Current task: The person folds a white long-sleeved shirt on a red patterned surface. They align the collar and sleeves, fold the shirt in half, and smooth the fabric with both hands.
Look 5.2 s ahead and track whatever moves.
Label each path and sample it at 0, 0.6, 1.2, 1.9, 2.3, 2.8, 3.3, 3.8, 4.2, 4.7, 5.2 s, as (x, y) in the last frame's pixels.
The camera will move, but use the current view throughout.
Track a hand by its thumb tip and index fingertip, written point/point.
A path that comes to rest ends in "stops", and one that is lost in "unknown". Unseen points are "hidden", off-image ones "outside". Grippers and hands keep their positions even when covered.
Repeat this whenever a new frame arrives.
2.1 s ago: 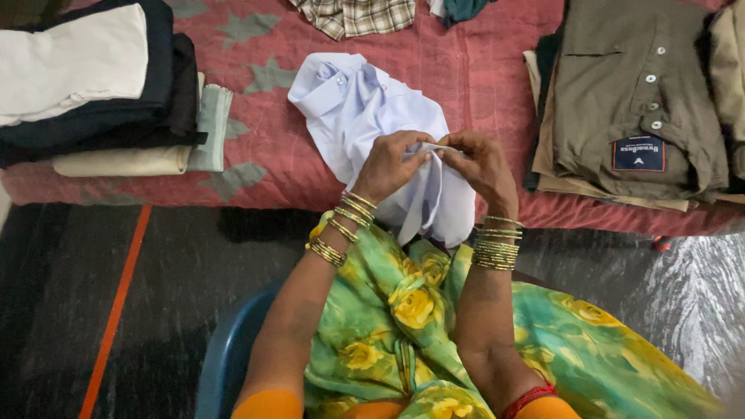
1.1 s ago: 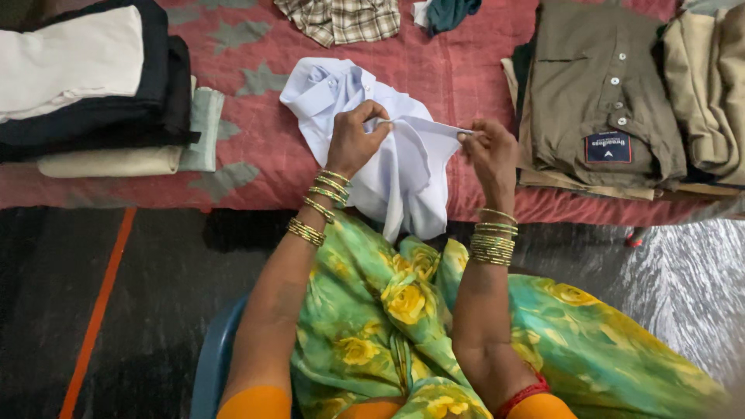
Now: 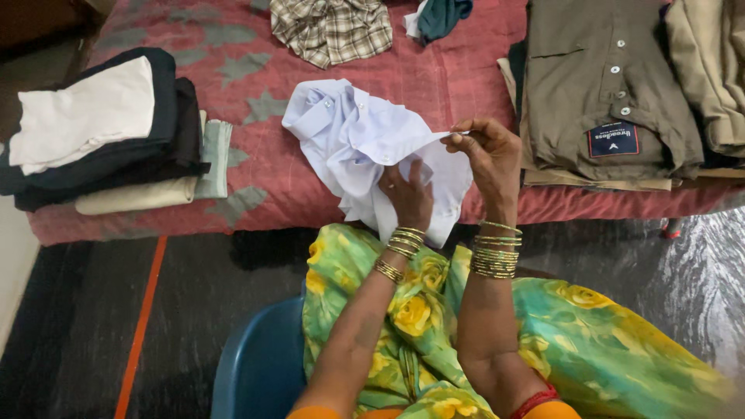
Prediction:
white button-up shirt: (372, 154) (363, 157) (371, 171) (408, 170) (412, 158) (390, 151) (383, 159) (380, 164) (380, 167) (371, 173) (360, 147)
left hand: (429, 182)/(416, 159) (421, 187)/(438, 174) (366, 144)/(363, 138) (354, 111)/(329, 114) (321, 114)/(314, 100) (258, 174)/(261, 151) (299, 167)/(295, 153) (265, 163)/(261, 151) (262, 170)/(259, 162) (258, 173)/(258, 163) (202, 144)/(198, 132)
right hand: (455, 137)/(458, 130) (442, 157)/(441, 145) (484, 194)/(470, 180) (538, 169)/(540, 173) (547, 121)/(556, 132) (527, 81)/(532, 81) (536, 100)/(525, 99) (531, 119)/(540, 109) (518, 127)/(531, 114) (497, 148)/(503, 136) (524, 44)/(539, 28)

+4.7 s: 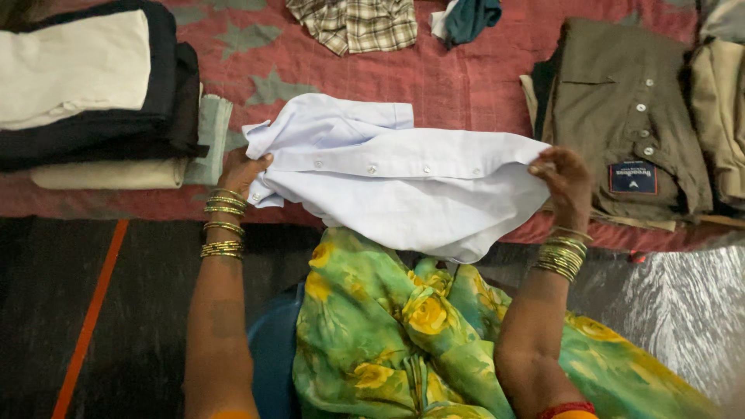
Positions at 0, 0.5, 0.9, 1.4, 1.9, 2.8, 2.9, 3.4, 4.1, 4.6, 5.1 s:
white button-up shirt: (398, 175) (405, 146) (359, 170) (355, 167) (359, 168) (400, 75) (416, 53) (377, 108) (368, 103) (378, 91) (378, 91)
left hand: (271, 158)/(271, 146) (217, 119)/(213, 104) (232, 137)/(215, 131) (236, 140)/(227, 132) (250, 143)/(235, 139) (266, 10)/(246, 4) (269, 33)/(250, 28) (278, 146)/(263, 142) (345, 172)/(332, 143) (348, 171)/(338, 143) (349, 171)/(338, 144)
right hand: (534, 167)/(543, 155) (598, 68)/(620, 54) (505, 155)/(509, 146) (498, 161)/(509, 148) (484, 154)/(485, 152) (539, 0)/outside (546, 15)/(545, 11) (516, 150)/(510, 154) (395, 167)/(398, 144) stops

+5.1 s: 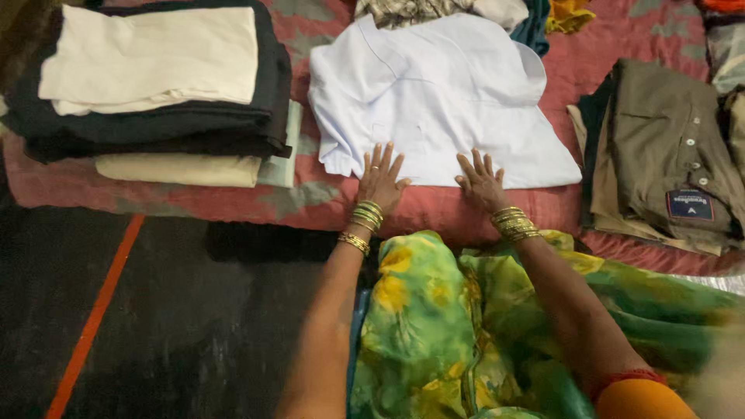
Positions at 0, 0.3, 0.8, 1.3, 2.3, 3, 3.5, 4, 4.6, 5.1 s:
white button-up shirt: (436, 105) (436, 105) (436, 105) (436, 105) (467, 104) (473, 113) (474, 113) (482, 116) (486, 117) (475, 125)
left hand: (412, 181)/(402, 153) (409, 182)/(401, 154) (412, 182)/(405, 154) (411, 153)/(402, 139) (415, 98)/(405, 79) (382, 100)/(374, 89) (357, 113)/(334, 114) (397, 140)/(352, 143) (404, 124)/(411, 106) (375, 135)/(382, 111)
right hand: (456, 177)/(460, 153) (457, 177)/(460, 153) (459, 179)/(462, 154) (488, 150)/(486, 136) (594, 91)/(597, 97) (623, 123)/(621, 124) (623, 104)/(624, 94) (606, 135)/(615, 115) (610, 133)/(623, 120) (592, 141)/(601, 128)

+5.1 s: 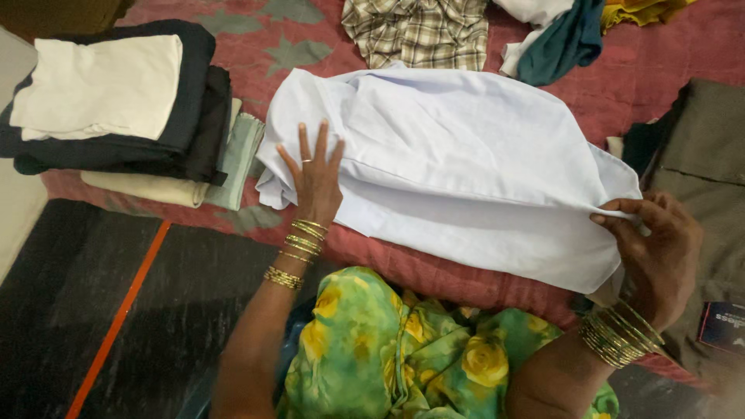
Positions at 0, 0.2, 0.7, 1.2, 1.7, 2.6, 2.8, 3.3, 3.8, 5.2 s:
white button-up shirt: (448, 169) (450, 169) (435, 170) (418, 180) (417, 179) (423, 169) (418, 159) (446, 55) (428, 134) (441, 154)
left hand: (326, 170)/(336, 144) (331, 161)/(338, 142) (308, 187)/(316, 176) (336, 225)/(333, 200) (337, 229)/(347, 215) (344, 204)/(353, 195) (362, 185)/(363, 180) (358, 51)/(370, 36) (326, 189)/(346, 183) (458, 230)/(461, 193)
right hand: (594, 222)/(613, 208) (599, 224)/(614, 209) (617, 207)/(627, 209) (542, 219)/(547, 203) (533, 212)/(529, 203) (505, 206)/(514, 191) (506, 190)/(516, 180) (604, 47)/(614, 38) (563, 229)/(547, 207) (488, 227)/(516, 202)

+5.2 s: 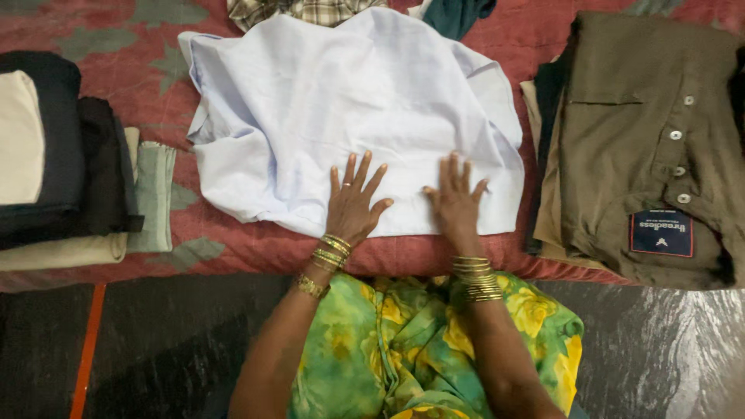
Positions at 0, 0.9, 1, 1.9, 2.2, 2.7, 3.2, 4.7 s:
white button-up shirt: (355, 130) (370, 109) (368, 113) (381, 118) (387, 113) (382, 113) (377, 118) (346, 138)
left hand: (393, 201)/(385, 164) (464, 98)/(469, 87) (472, 86)/(475, 74) (375, 50)/(383, 46) (371, 83)/(374, 79) (416, 11)/(415, 7) (348, 20)/outside (220, 206)/(199, 204)
right hand: (424, 190)/(443, 158) (434, 163)/(441, 156) (438, 161)/(441, 154) (472, 145)/(470, 141) (519, 155)/(546, 127) (511, 134)/(514, 127) (513, 134)/(534, 116) (373, 255)/(347, 216)

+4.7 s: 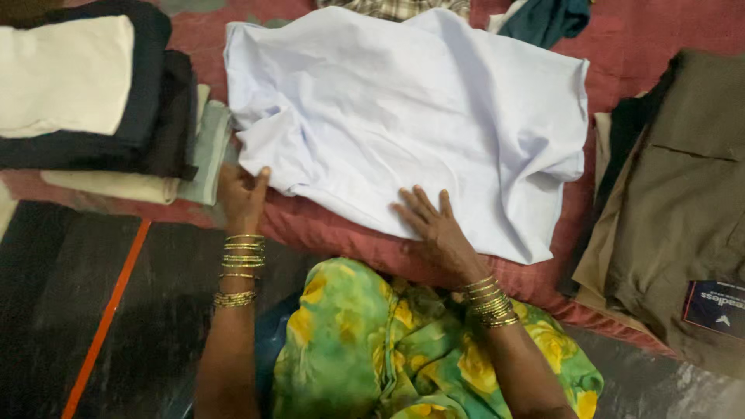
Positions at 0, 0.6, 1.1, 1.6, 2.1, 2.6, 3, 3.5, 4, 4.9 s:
white button-up shirt: (407, 128) (414, 116) (397, 135) (391, 144) (403, 137) (403, 135) (409, 134) (409, 136) (391, 138) (404, 137)
left hand: (271, 170)/(251, 164) (283, 153)/(271, 132) (203, 244)/(183, 233) (326, 205)/(324, 190) (406, 193)/(395, 161) (458, 197)/(458, 161) (459, 197)/(458, 162) (456, 207)/(454, 167) (332, 193)/(317, 162) (361, 192)/(359, 164)
right hand: (408, 250)/(392, 206) (445, 196)/(441, 184) (424, 235)/(401, 219) (412, 245)/(404, 215) (573, 198)/(570, 193) (551, 175)/(545, 180) (586, 161)/(593, 176) (450, 203)/(461, 177) (461, 212)/(495, 184) (479, 199)/(498, 170)

